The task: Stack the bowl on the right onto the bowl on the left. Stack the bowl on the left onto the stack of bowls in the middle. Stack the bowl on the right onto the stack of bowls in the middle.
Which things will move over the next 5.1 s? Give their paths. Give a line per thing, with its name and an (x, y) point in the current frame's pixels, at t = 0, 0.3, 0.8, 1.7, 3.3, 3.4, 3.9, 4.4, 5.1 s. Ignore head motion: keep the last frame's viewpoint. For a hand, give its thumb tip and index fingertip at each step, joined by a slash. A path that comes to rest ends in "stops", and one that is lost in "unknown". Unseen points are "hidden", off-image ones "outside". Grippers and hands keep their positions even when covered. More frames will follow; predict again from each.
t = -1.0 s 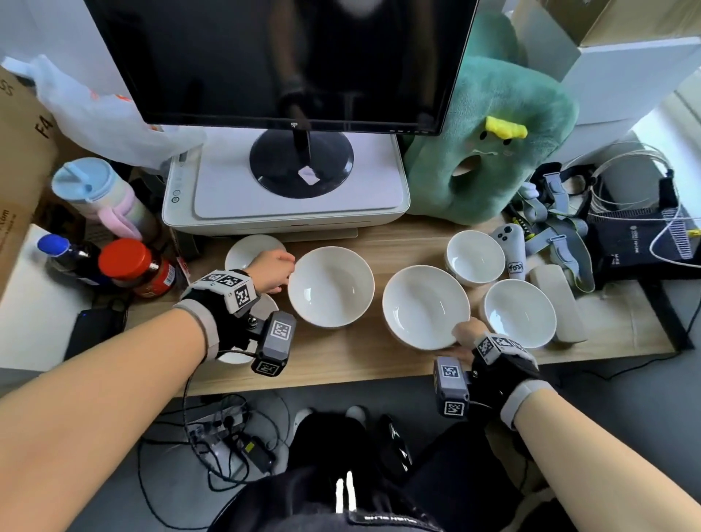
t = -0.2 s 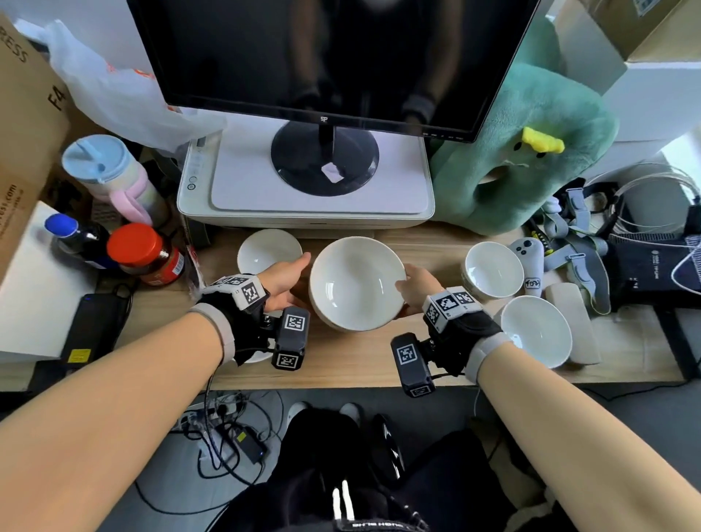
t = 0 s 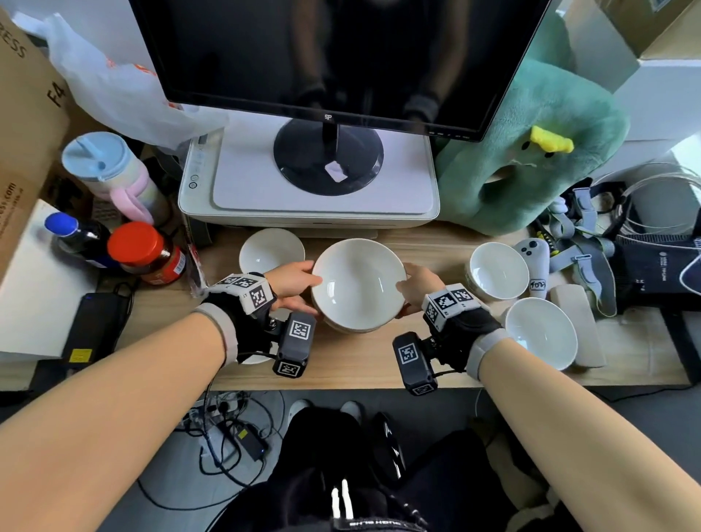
medium white bowl: (254, 332) (254, 332) (254, 332) (254, 332) (356, 283) (356, 282) (353, 283) (357, 283) (359, 285)
medium white bowl: (540, 333) (540, 333) (540, 333) (540, 333) (528, 308) (510, 284) (414, 229) (412, 229) (386, 243)
left hand: (322, 281)/(326, 271) (313, 282)/(327, 267) (319, 271)/(318, 260) (212, 323)/(225, 310) (321, 281)/(325, 263) (325, 282)/(322, 268) (313, 277)/(318, 267) (321, 281)/(321, 274) (323, 261)/(322, 280)
right hand: (406, 286)/(388, 270) (401, 290)/(386, 271) (395, 282)/(398, 269) (454, 307)/(453, 310) (509, 341)/(501, 332) (503, 330)/(490, 317) (428, 272)/(419, 254) (417, 275)/(406, 261) (421, 264)/(410, 264)

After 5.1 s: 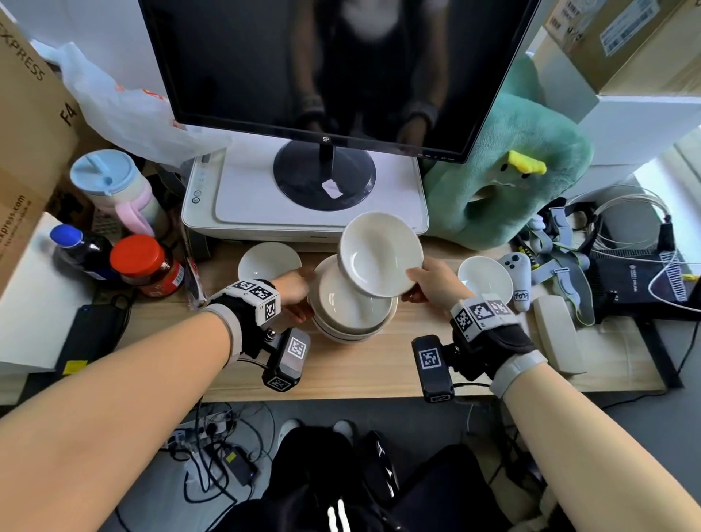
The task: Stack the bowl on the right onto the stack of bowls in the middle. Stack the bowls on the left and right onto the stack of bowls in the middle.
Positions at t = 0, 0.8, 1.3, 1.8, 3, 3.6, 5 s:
medium white bowl: (380, 255) (357, 288) stops
small white bowl: (485, 281) (485, 281) (485, 281) (483, 284) (362, 278) (358, 286) (359, 286)
small white bowl: (269, 267) (269, 267) (269, 267) (269, 269) (273, 251) (318, 224) (361, 278)
left hand: (320, 272)/(319, 291) (308, 290)/(318, 270) (286, 286)/(286, 289) (267, 294)/(262, 305) (239, 270)/(250, 238) (280, 233)/(294, 205) (314, 256)/(315, 272)
right hand: (413, 274)/(402, 274) (391, 296)/(378, 275) (472, 303)/(467, 318) (482, 311)/(477, 311) (395, 279)/(384, 254) (383, 289)/(383, 258) (404, 268)/(386, 282)

